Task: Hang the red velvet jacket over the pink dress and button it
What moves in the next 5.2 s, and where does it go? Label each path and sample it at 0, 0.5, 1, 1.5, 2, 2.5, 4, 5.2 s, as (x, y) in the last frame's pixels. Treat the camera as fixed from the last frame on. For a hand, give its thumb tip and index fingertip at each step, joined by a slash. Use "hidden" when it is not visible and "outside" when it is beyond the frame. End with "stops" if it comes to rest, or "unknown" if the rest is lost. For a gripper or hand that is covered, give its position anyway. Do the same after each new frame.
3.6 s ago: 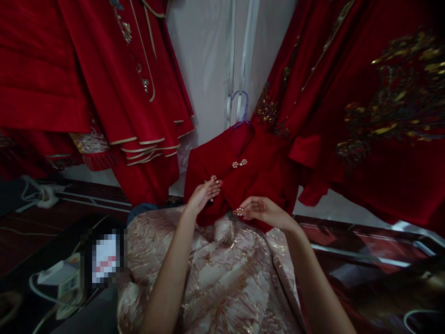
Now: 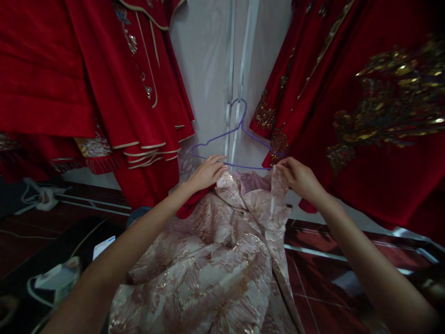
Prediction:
red velvet jacket: (193, 202) (193, 202) (193, 202) (193, 202) (193, 202) (193, 202) (212, 176) (213, 161)
left hand: (222, 170)/(222, 170) (235, 182)/(235, 182) (245, 176)/(248, 177) (191, 164)/(192, 167) (191, 163)/(192, 166) (209, 146)/(210, 150) (234, 128)/(231, 134) (215, 136)/(216, 142)
right hand: (279, 171)/(278, 171) (322, 159)/(320, 156) (288, 145)/(286, 143) (287, 142)/(285, 143) (287, 142)/(286, 144) (285, 143)/(284, 146) (281, 140)/(289, 150) (247, 158)/(246, 152)

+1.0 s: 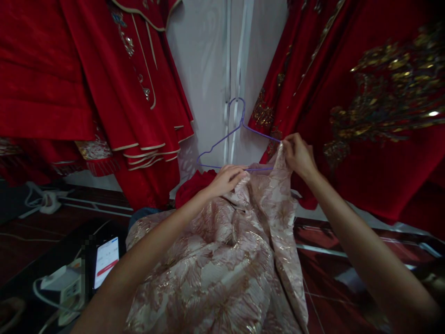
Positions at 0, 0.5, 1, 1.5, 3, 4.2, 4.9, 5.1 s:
red velvet jacket: (193, 188) (193, 188) (193, 188) (193, 188) (212, 174) (209, 161) (242, 158) (243, 159)
pink brocade dress: (226, 255) (222, 249) (221, 249) (219, 249) (221, 250) (215, 271) stops
left hand: (244, 175)/(247, 176) (190, 165)/(192, 167) (190, 164)/(192, 167) (208, 147)/(209, 150) (232, 128)/(229, 134) (213, 136)/(215, 142) (219, 147)/(217, 151) (218, 151)/(217, 153)
right hand: (286, 143)/(285, 142) (285, 141)/(283, 141) (285, 141)/(284, 142) (283, 141)/(283, 144) (279, 138)/(287, 148) (246, 157)/(245, 151) (331, 157)/(326, 153) (317, 164)/(310, 160)

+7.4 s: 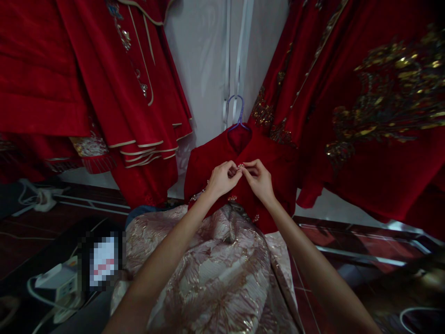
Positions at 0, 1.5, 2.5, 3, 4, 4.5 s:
left hand: (239, 172)/(239, 173) (236, 176)/(241, 177) (234, 194)/(233, 190) (218, 188)/(211, 181) (217, 185)/(216, 183) (216, 185)/(216, 183)
right hand: (244, 169)/(245, 166) (250, 201)/(251, 201) (235, 199)/(241, 193) (230, 192)/(232, 182) (220, 181)/(220, 179) (220, 178)/(220, 178)

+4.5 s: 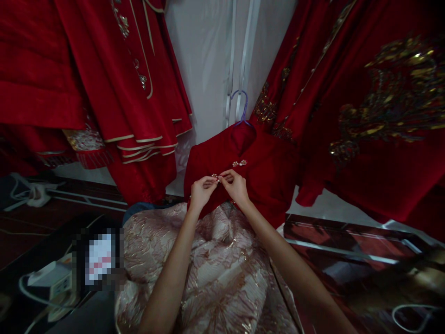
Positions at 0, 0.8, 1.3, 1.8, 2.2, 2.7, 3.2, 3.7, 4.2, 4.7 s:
left hand: (217, 183)/(217, 181) (214, 211)/(215, 204) (221, 208)/(219, 203) (221, 205)/(220, 203) (222, 207)/(221, 206) (224, 205)/(223, 205) (219, 207)/(217, 202) (224, 207)/(220, 203) (224, 195)/(220, 187) (217, 181)/(219, 180)
right hand: (221, 177)/(221, 176) (236, 207)/(237, 201) (238, 208)/(240, 204) (226, 203)/(228, 198) (226, 202)/(226, 200) (226, 202)/(226, 200) (244, 192)/(245, 191) (228, 206)/(229, 202) (229, 206)/(230, 204) (236, 214)/(235, 211)

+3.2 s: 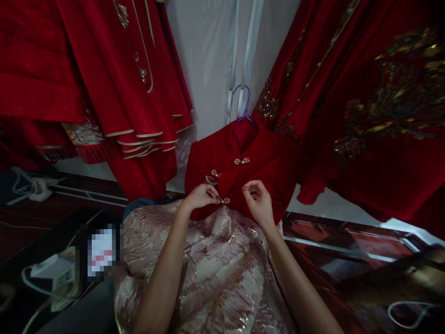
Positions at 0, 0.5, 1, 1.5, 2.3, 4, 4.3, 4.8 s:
red velvet jacket: (241, 170) (241, 170) (242, 170) (242, 171) (252, 172) (249, 143) (253, 144) (198, 189)
pink brocade dress: (209, 267) (209, 267) (209, 267) (209, 267) (209, 267) (209, 267) (209, 267) (217, 247)
left hand: (219, 203)/(218, 198) (225, 203)/(220, 200) (225, 191)/(221, 184) (218, 178)/(220, 176) (248, 164)/(246, 162) unknown
right hand: (245, 189)/(246, 188) (229, 202)/(229, 199) (230, 202)/(231, 200) (237, 210)/(235, 207) (265, 220)/(258, 216) (285, 138)/(290, 135) (294, 133)/(297, 143) (295, 142)/(291, 141)

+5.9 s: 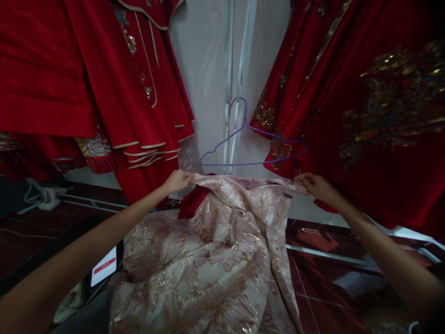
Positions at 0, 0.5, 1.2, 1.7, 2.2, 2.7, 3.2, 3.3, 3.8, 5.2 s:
red velvet jacket: (193, 201) (193, 201) (193, 201) (193, 201) (193, 201) (193, 201) (193, 196) (193, 196) (195, 165) (213, 150)
pink brocade dress: (219, 255) (222, 254) (224, 253) (219, 248) (219, 250) (218, 250) (222, 245) (220, 247) (219, 247) (216, 246)
left hand: (196, 174)/(194, 182) (236, 175)/(237, 177) (244, 179)/(247, 180) (196, 158)/(199, 160) (188, 163)/(190, 164) (204, 147)/(207, 151) unknown
right hand: (300, 177)/(296, 179) (306, 164)/(300, 158) (299, 144)/(293, 138) (281, 143)/(281, 141) (282, 142)/(283, 140) (281, 143)/(282, 143) (280, 143)/(281, 143) (279, 143)/(281, 143) (279, 140)/(283, 144) (242, 151)/(245, 144)

